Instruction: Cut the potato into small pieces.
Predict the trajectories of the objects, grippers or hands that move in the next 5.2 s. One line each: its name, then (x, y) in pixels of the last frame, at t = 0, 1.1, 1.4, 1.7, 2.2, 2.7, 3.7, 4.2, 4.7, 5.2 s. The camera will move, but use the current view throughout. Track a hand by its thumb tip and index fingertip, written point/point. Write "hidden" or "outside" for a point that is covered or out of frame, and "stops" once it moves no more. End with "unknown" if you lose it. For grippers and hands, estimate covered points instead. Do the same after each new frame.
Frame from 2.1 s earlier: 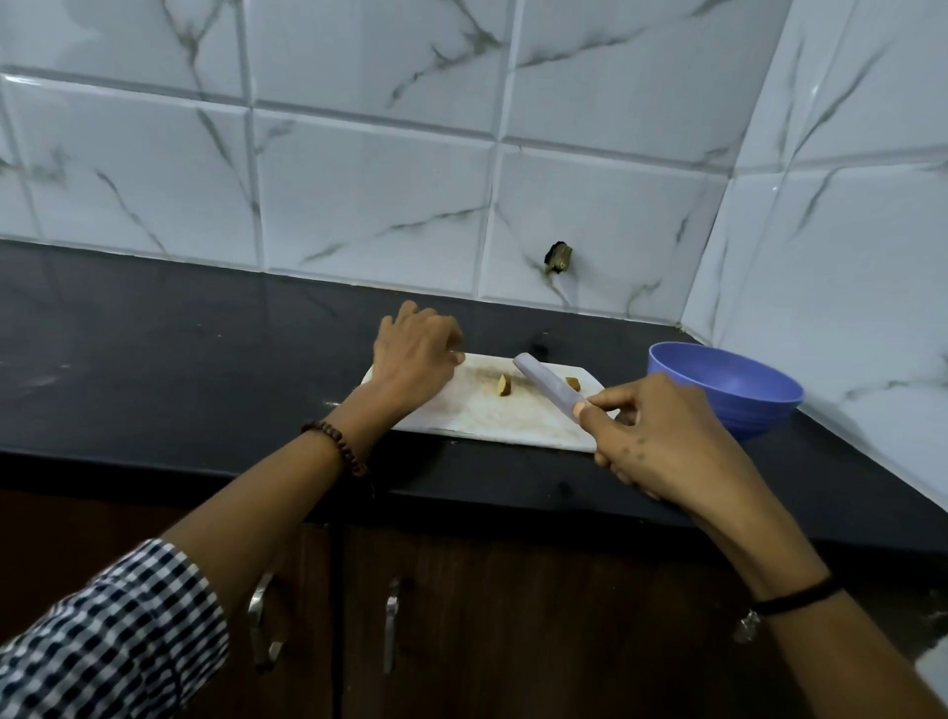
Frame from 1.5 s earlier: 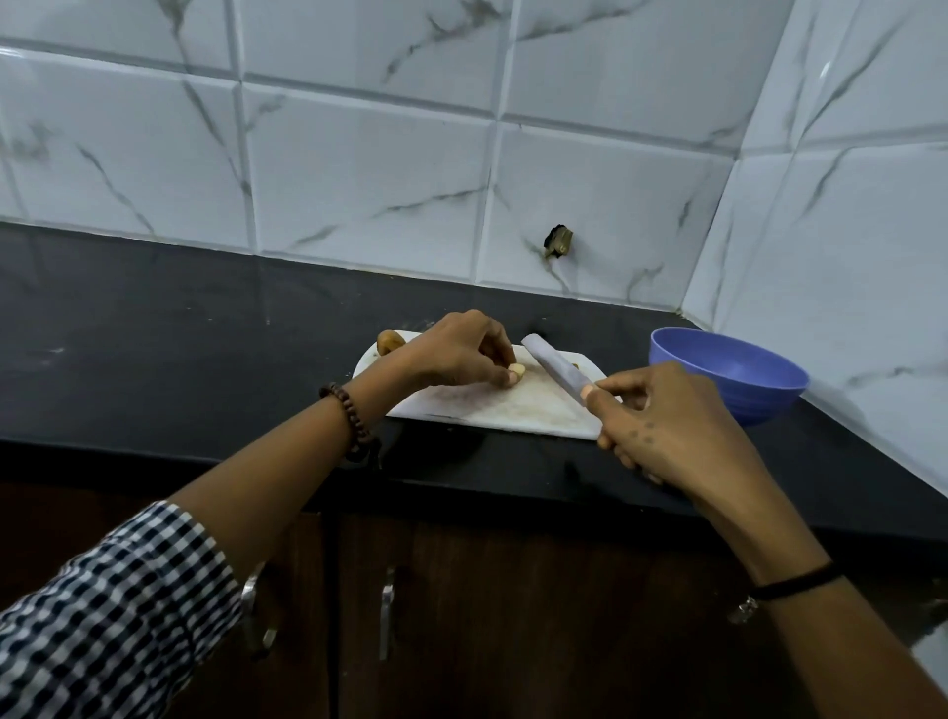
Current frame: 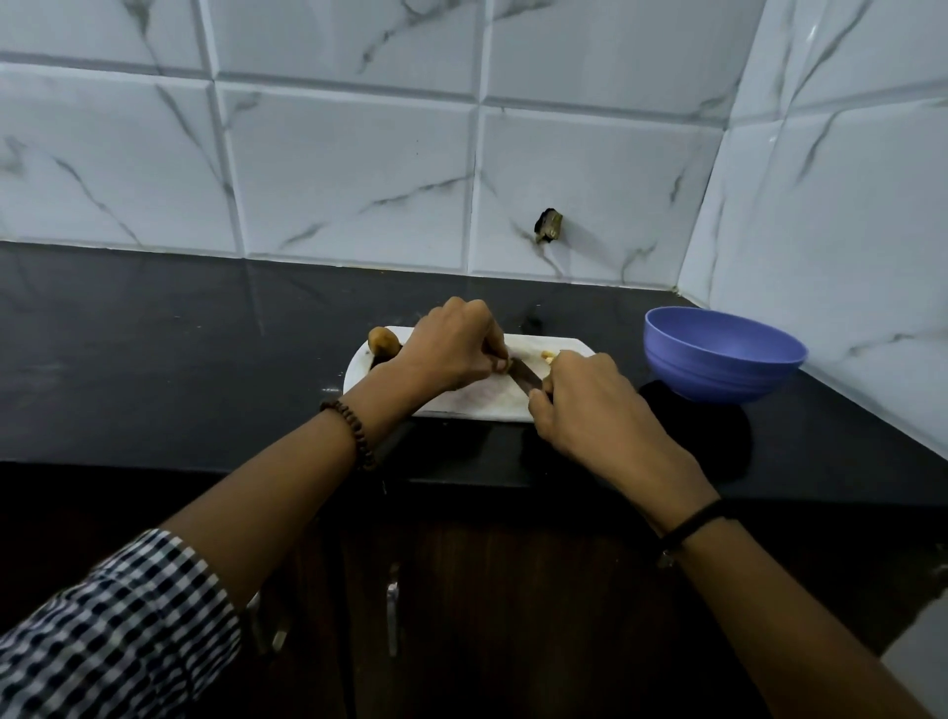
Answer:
kitchen knife with black handle: (533, 384) (561, 387) (542, 381) (550, 370) (531, 369) (541, 393) (534, 373) (524, 381) (560, 398) (532, 397)
left hand: (502, 358)/(504, 349) (509, 365)/(512, 359) (505, 367)/(507, 360) (507, 367)/(501, 360) (503, 366)/(500, 360) (502, 365)/(500, 358) (491, 366)/(497, 363) (488, 367)/(497, 365) (491, 366)/(498, 366) (458, 344)/(472, 337)
right hand: (538, 385)/(551, 393) (567, 386)/(572, 409) (546, 385)/(557, 400) (552, 373)/(556, 374) (536, 373)/(551, 386) (546, 396)/(563, 401) (533, 375)/(548, 396) (537, 382)/(555, 396) (569, 396)/(585, 410) (539, 395)/(545, 398)

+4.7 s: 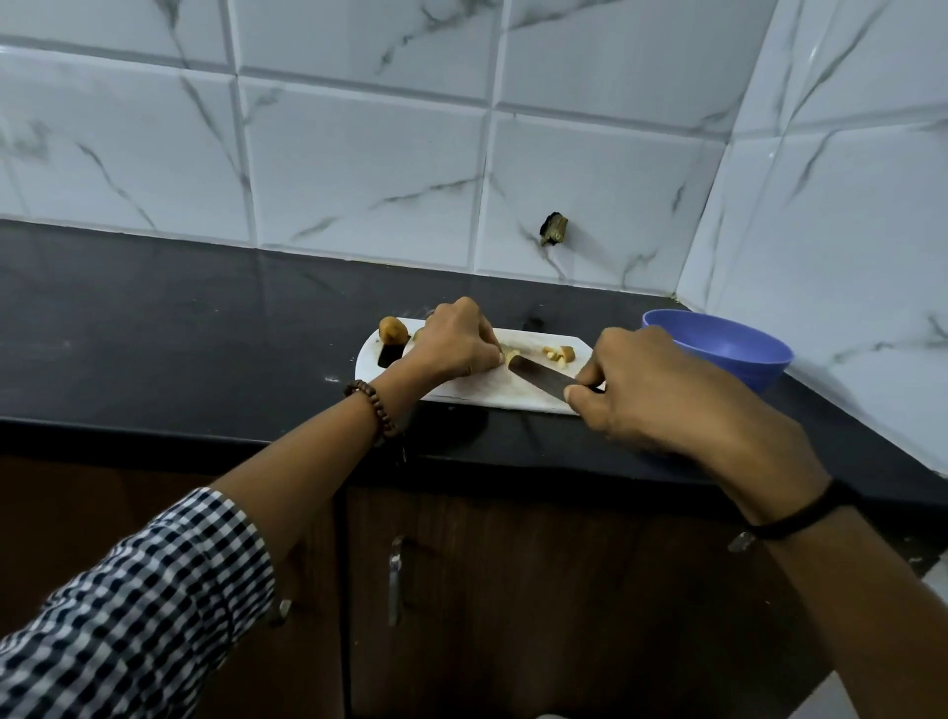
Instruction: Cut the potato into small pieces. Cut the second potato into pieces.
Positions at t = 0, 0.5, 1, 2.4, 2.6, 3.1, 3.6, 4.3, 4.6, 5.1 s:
kitchen knife with black handle: (560, 385) (534, 386) (576, 379) (568, 372) (560, 372) (540, 373) (527, 363) (590, 382) (597, 380) (570, 378)
small brown-skinned potato chunk: hidden hidden (420, 331) (502, 360) stops
left hand: (495, 357)/(502, 358) (465, 335)/(478, 329) (401, 320)/(420, 317) (509, 357)/(504, 347) (513, 355)/(505, 349) (502, 362)/(500, 357) (499, 353)/(494, 355) (499, 336)/(509, 340) (510, 358)/(510, 354) (505, 355)/(508, 353)
right hand: (569, 383)/(583, 398) (540, 383)/(546, 387) (579, 383)/(583, 395) (566, 374)/(570, 369) (558, 373)/(563, 363) (543, 371)/(547, 381) (533, 373)/(540, 374) (595, 380)/(588, 378) (604, 379)/(597, 378) (575, 377)/(568, 374)

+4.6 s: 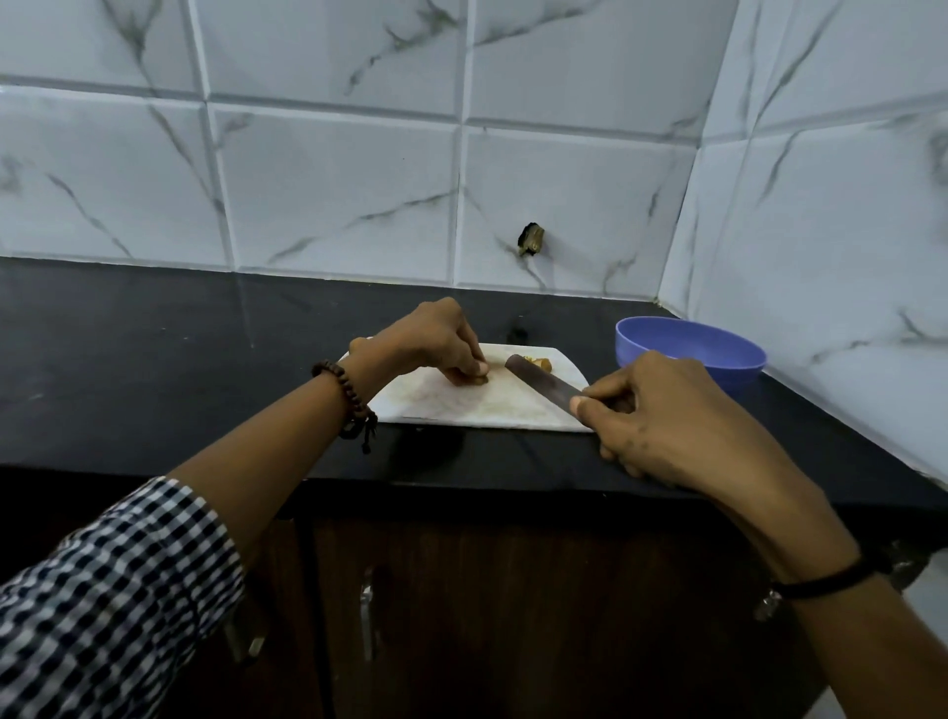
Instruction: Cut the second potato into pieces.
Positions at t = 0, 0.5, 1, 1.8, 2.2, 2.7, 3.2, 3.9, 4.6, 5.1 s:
kitchen knife with black handle: (564, 396) (538, 395) (523, 389) (497, 380) (500, 399) (542, 389) (484, 398) (527, 391) (534, 381) (510, 376)
large brown-skinned potato chunk: hidden hidden hidden hidden hidden hidden hidden (414, 345) (481, 371) (472, 370)
left hand: (482, 375)/(483, 371) (476, 371)/(481, 369) (479, 364)/(479, 361) (480, 364)/(475, 365) (480, 366)/(472, 366) (461, 357)/(464, 359) (415, 347)/(423, 334) (418, 338)/(414, 324) (487, 364)/(467, 354) (476, 372)/(470, 362)
right hand: (570, 394)/(565, 393) (541, 393)/(537, 389) (525, 390)/(528, 404) (499, 385)/(502, 373) (504, 403)/(516, 403) (546, 391)/(555, 388) (485, 401)/(497, 401) (526, 396)/(538, 402) (531, 383)/(544, 383) (514, 377)/(514, 374)

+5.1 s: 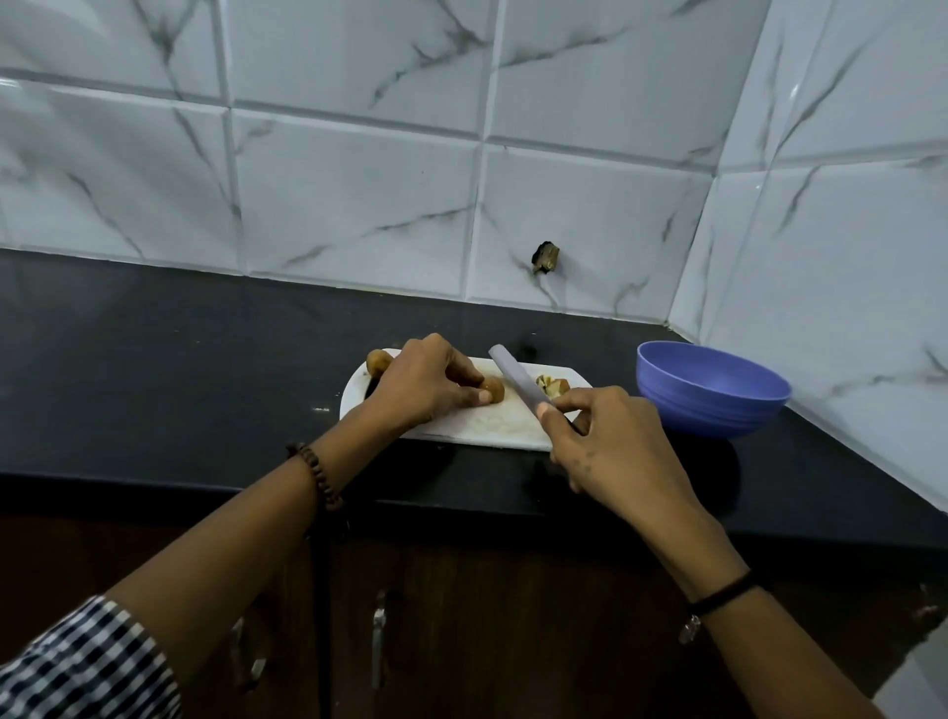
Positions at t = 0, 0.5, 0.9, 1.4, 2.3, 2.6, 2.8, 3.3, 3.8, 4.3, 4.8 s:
kitchen knife with black handle: (535, 397) (517, 392) (494, 382) (537, 429) (563, 402) (569, 404) (578, 409) (591, 445) (570, 423) (579, 405) (530, 398)
large brown-skinned potato chunk: (492, 388) (491, 390) (489, 390) (485, 390) (518, 381) (530, 377) (527, 375) (482, 371) (489, 386) (502, 391) (501, 389)
left hand: (497, 391)/(490, 380) (496, 380)/(487, 379) (488, 381)/(480, 386) (491, 387)/(490, 373) (470, 351)/(477, 340) (526, 362)/(538, 383) (529, 377)/(537, 383) (492, 380)/(483, 372) (488, 394)/(489, 378) (490, 387)/(499, 383) (490, 388)/(490, 383)
right hand: (540, 398)/(539, 395) (519, 395)/(523, 400) (514, 410)/(507, 397) (538, 441)/(552, 448) (572, 398)/(561, 424) (579, 396)/(564, 430) (586, 405)/(569, 435) (603, 440)/(601, 481) (578, 418)/(574, 439) (589, 403)/(582, 417) (534, 401)/(537, 416)

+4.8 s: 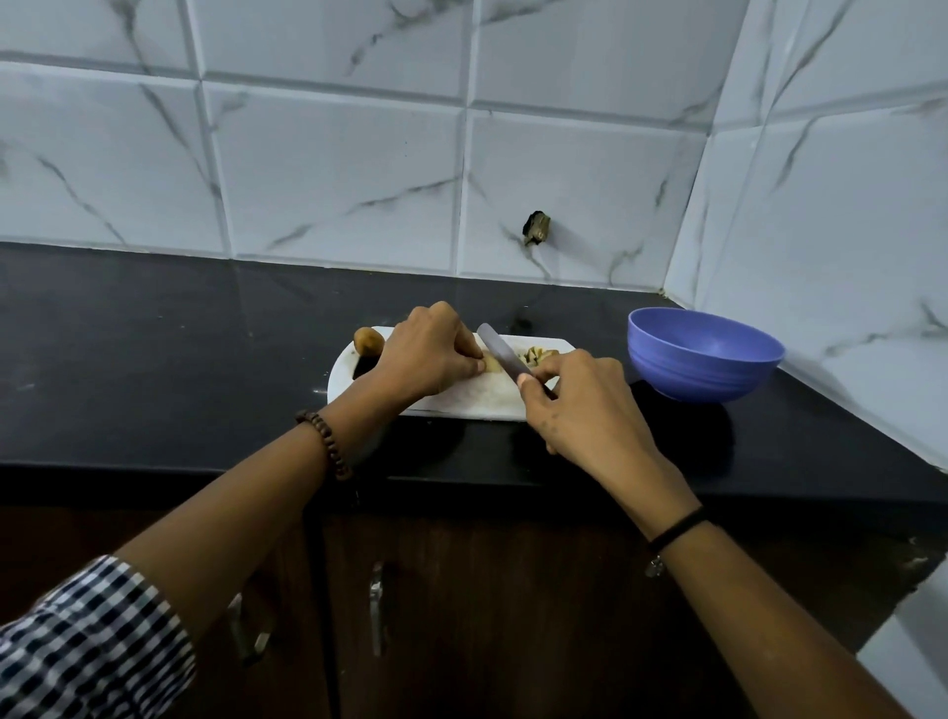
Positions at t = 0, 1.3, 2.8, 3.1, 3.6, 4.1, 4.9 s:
kitchen knife with black handle: (518, 369) (542, 399) (511, 372) (503, 371) (501, 374) (522, 393) (560, 377)
right hand: (522, 372)/(526, 388) (555, 398)/(569, 416) (510, 370)/(515, 365) (505, 369)/(516, 372) (503, 372)/(516, 372) (526, 396)/(537, 405) (569, 370)/(559, 387)

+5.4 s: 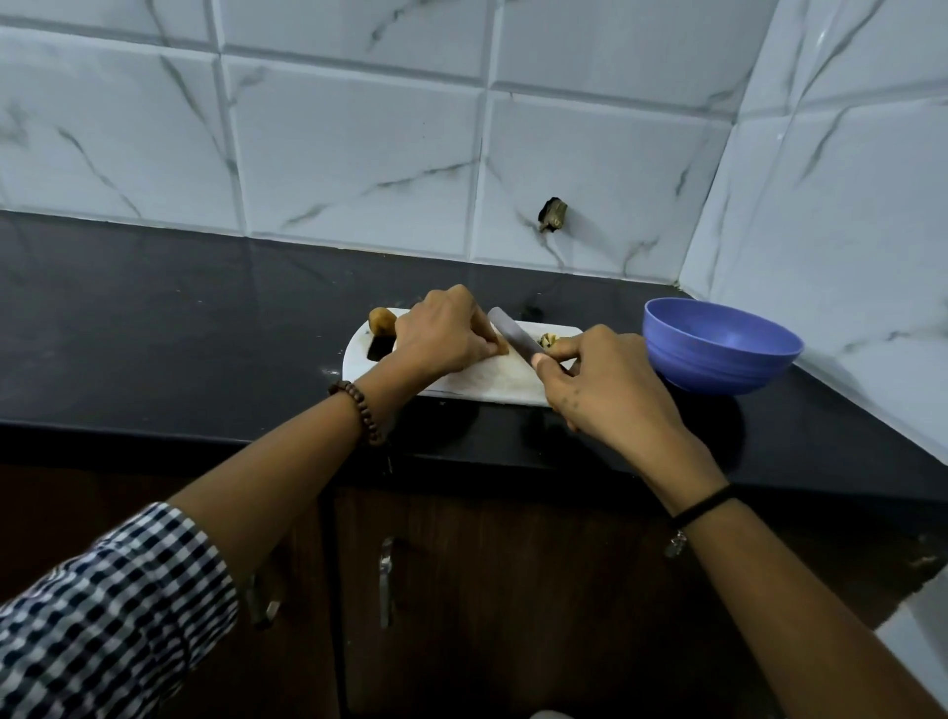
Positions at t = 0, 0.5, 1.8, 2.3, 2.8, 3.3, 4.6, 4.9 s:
kitchen knife with black handle: (530, 350) (539, 373) (563, 373) (527, 379) (553, 376) (573, 375) (513, 357) (521, 367)
cut potato piece: hidden hidden hidden (442, 330) (463, 332) (481, 340) (491, 350) (489, 351)
left hand: (495, 342)/(494, 339) (496, 338)/(489, 337) (485, 338)/(485, 339) (429, 325)/(445, 317) (469, 322)/(464, 324) (479, 333)/(478, 331) (482, 346)/(485, 350) (485, 347)/(483, 351)
right hand: (538, 352)/(538, 361) (542, 377)/(556, 383) (577, 373)/(582, 385) (536, 382)/(544, 384) (558, 380)/(567, 383) (578, 376)/(584, 375) (516, 362)/(525, 369) (525, 374)/(537, 385)

